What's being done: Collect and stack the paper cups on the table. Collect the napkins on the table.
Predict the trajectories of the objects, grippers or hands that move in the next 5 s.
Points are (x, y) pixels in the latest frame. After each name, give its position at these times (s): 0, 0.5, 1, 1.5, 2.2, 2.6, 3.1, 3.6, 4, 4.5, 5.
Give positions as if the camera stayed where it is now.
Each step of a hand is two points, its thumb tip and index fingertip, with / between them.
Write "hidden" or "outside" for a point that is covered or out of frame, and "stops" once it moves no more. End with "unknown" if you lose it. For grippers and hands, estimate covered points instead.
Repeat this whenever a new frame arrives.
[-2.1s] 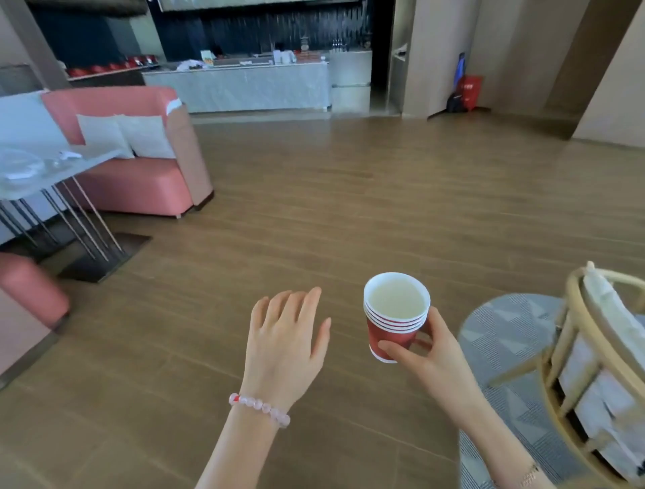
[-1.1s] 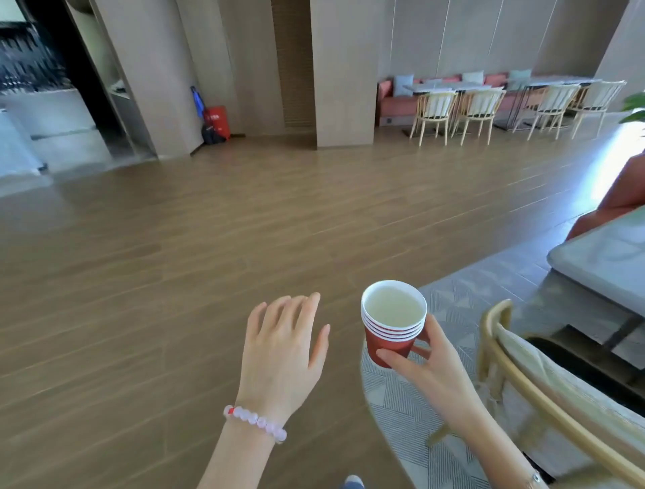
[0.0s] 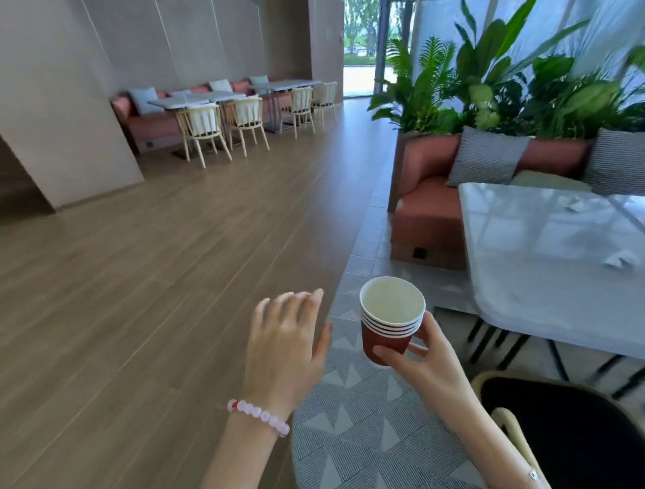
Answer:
stack of red paper cups: (390, 321) (407, 224) (446, 182) (481, 158) (546, 173) (568, 177) (581, 192) (605, 215) (609, 226) (605, 223) (579, 209)
crumpled white napkin: (622, 260) (622, 260) (622, 260) (622, 260) (622, 260) (622, 260) (622, 260) (622, 260) (622, 260) (615, 262) (551, 237)
left hand: (326, 319)/(317, 297) (366, 211)/(363, 205) (413, 169)/(412, 168) (456, 154)/(462, 145) (524, 162)/(532, 158) (547, 165)/(556, 169) (562, 188)/(575, 186) (602, 228)/(619, 228) (611, 252)/(635, 254) (611, 249)/(616, 252) (547, 224)/(550, 221)
right hand: (372, 356)/(390, 312) (392, 239)/(410, 221) (431, 195)/(449, 179) (464, 165)/(485, 156) (526, 177)/(548, 173) (548, 180)/(574, 176) (561, 192)/(587, 193) (583, 212)/(610, 217) (585, 223)/(613, 225) (583, 222)/(611, 221) (558, 209)/(584, 208)

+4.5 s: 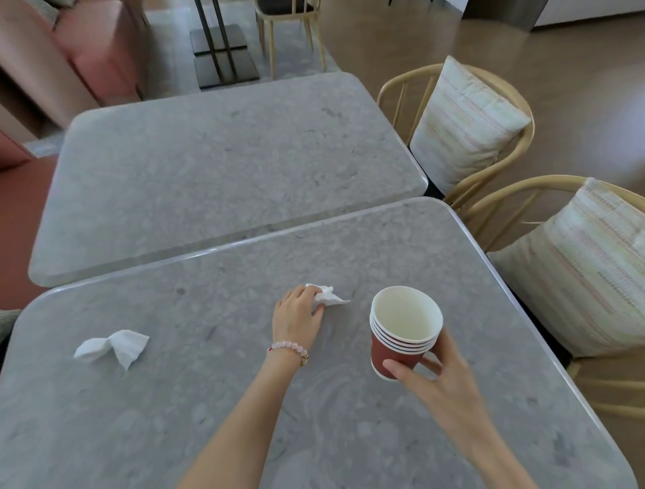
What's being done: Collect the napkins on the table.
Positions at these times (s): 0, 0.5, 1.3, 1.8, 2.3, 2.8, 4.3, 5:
stack of red paper cups: (404, 332) (377, 387) (290, 484) outside (241, 472) (222, 403) outside outside
crumpled white napkin: (326, 295) (286, 395) outside outside outside stops
crumpled white napkin: (113, 347) (113, 347) (113, 347) (113, 347) (113, 347) (128, 345) outside outside
left hand: (317, 302)/(319, 295) (282, 419)/(279, 416) outside outside (144, 472)/(125, 437) (118, 362)/(105, 334) outside outside
right hand: (381, 368)/(407, 323) (356, 433)/(379, 379) outside/(294, 469) outside/(281, 484) outside/(244, 459) (204, 462)/(224, 393) outside outside

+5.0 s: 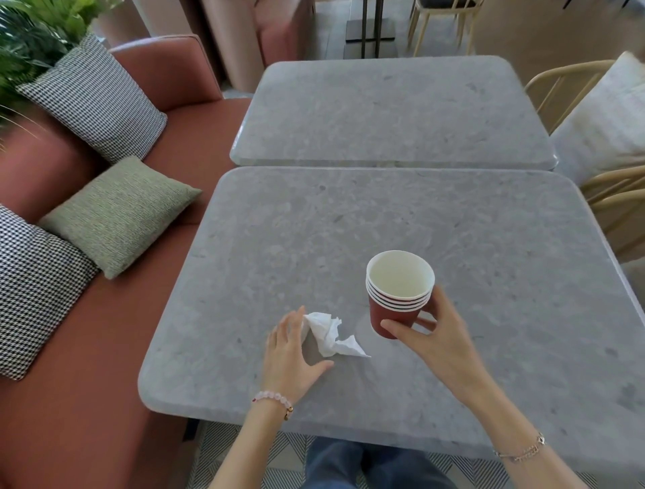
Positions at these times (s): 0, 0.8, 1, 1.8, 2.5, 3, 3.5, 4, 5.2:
stack of red paper cups: (398, 293) (412, 301) (414, 299) (472, 267) (566, 374) outside hidden hidden hidden
crumpled white napkin: (341, 343) (348, 345) (345, 344) (380, 285) (432, 321) outside outside outside outside
crumpled white napkin: (319, 325) (340, 332) (339, 330) (382, 268) (438, 310) outside hidden hidden hidden
left hand: (331, 360)/(301, 307) (341, 344)/(338, 325) (338, 341)/(337, 325) (381, 282)/(383, 255) (424, 323)/(440, 300) outside unknown
right hand: (380, 328)/(401, 286) (392, 335)/(414, 292) (394, 331)/(418, 290) (445, 299)/(476, 260) (507, 387)/(587, 368) outside unknown

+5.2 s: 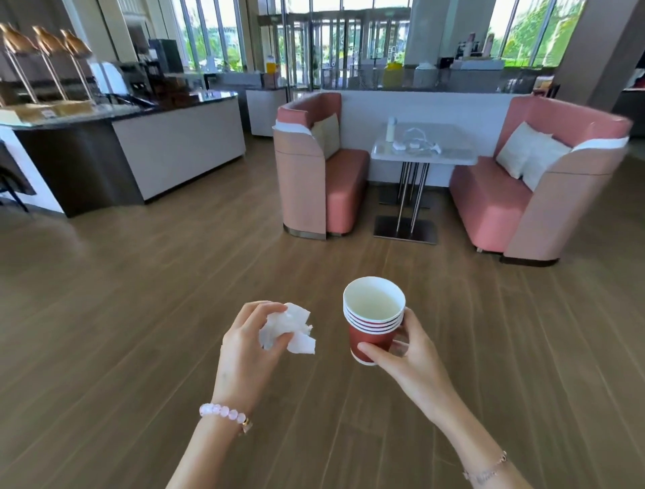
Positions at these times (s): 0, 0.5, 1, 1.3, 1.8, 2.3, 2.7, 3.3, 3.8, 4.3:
stack of red paper cups: (373, 319) (321, 196) (287, 152) (274, 132) (252, 122) (236, 113) (232, 104) (233, 98) (243, 97) (255, 91)
crumpled white napkin: (296, 337) (282, 207) (261, 161) (251, 140) (234, 126) (221, 117) (218, 107) (222, 100) (233, 97) (247, 92)
crumpled white napkin: (285, 320) (276, 199) (256, 156) (247, 135) (230, 123) (218, 114) (216, 104) (221, 97) (232, 95) (246, 90)
left hand: (288, 335)/(289, 314) (277, 207)/(277, 194) (258, 161)/(257, 152) (248, 141)/(248, 132) (231, 126)/(230, 120) (219, 117)/(219, 112) (216, 107)/(216, 102) (221, 100)/(221, 95) (232, 97)/(232, 93) (246, 92)/(246, 89)
right hand: (358, 349)/(375, 310) (313, 208)/(322, 193) (282, 161)/(287, 149) (271, 140)/(274, 131) (248, 129)/(252, 121) (233, 117)/(237, 113) (229, 108)/(232, 104) (230, 101)/(234, 97) (240, 100)/(244, 96) (253, 94)/(256, 91)

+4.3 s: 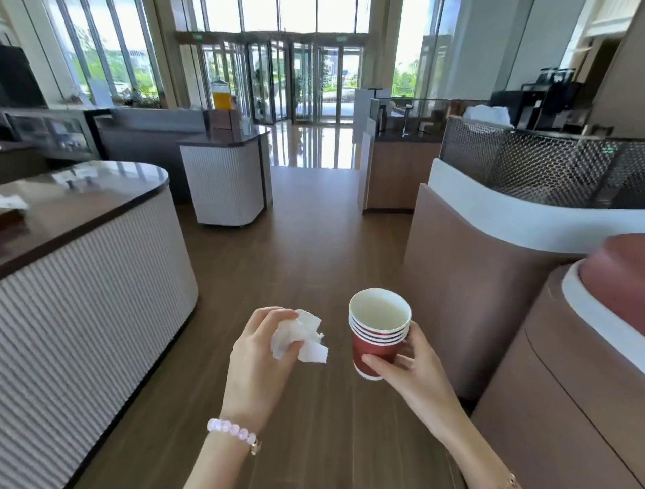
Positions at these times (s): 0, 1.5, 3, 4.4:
stack of red paper cups: (379, 333) (360, 158) (444, 139) (483, 153)
crumpled white napkin: (308, 346) (338, 163) (427, 139) (492, 154)
crumpled white napkin: (297, 328) (336, 156) (428, 136) (497, 153)
left hand: (296, 341)/(302, 320) (336, 158)/(337, 151) (427, 138)/(428, 133) (494, 159)/(498, 154)
right hand: (365, 362)/(379, 324) (354, 165)/(361, 156) (437, 142)/(445, 138) (481, 160)/(483, 154)

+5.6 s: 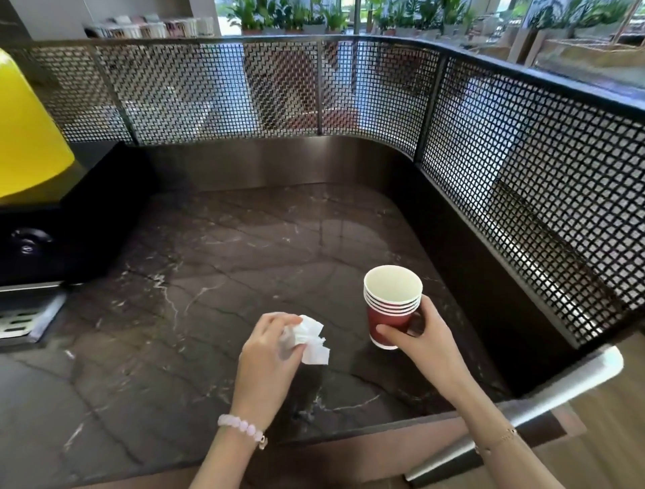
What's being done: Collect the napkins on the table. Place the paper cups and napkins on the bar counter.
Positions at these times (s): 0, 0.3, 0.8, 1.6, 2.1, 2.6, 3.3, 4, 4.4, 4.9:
crumpled white napkin: (311, 348) (320, 349) (327, 351) (323, 350) (333, 360) (330, 370) (330, 370) (330, 370) (330, 370) hidden
crumpled white napkin: (302, 331) (312, 332) (321, 334) (315, 336) (317, 344) (322, 355) (322, 355) (322, 355) (322, 355) hidden
left hand: (302, 348)/(303, 325) (311, 348)/(310, 327) (315, 351)/(315, 329) (313, 347)/(310, 328) (320, 352)/(310, 321) (322, 339)/(315, 304) (320, 314)/(304, 284) (428, 373)/(410, 320) outside unknown
right hand: (377, 333)/(395, 294) (381, 334)/(398, 295) (383, 344)/(404, 299) (391, 344)/(407, 298) (397, 345)/(415, 299) (418, 334)/(440, 286) (422, 322)/(443, 271) (530, 415)/(554, 343) outside unknown

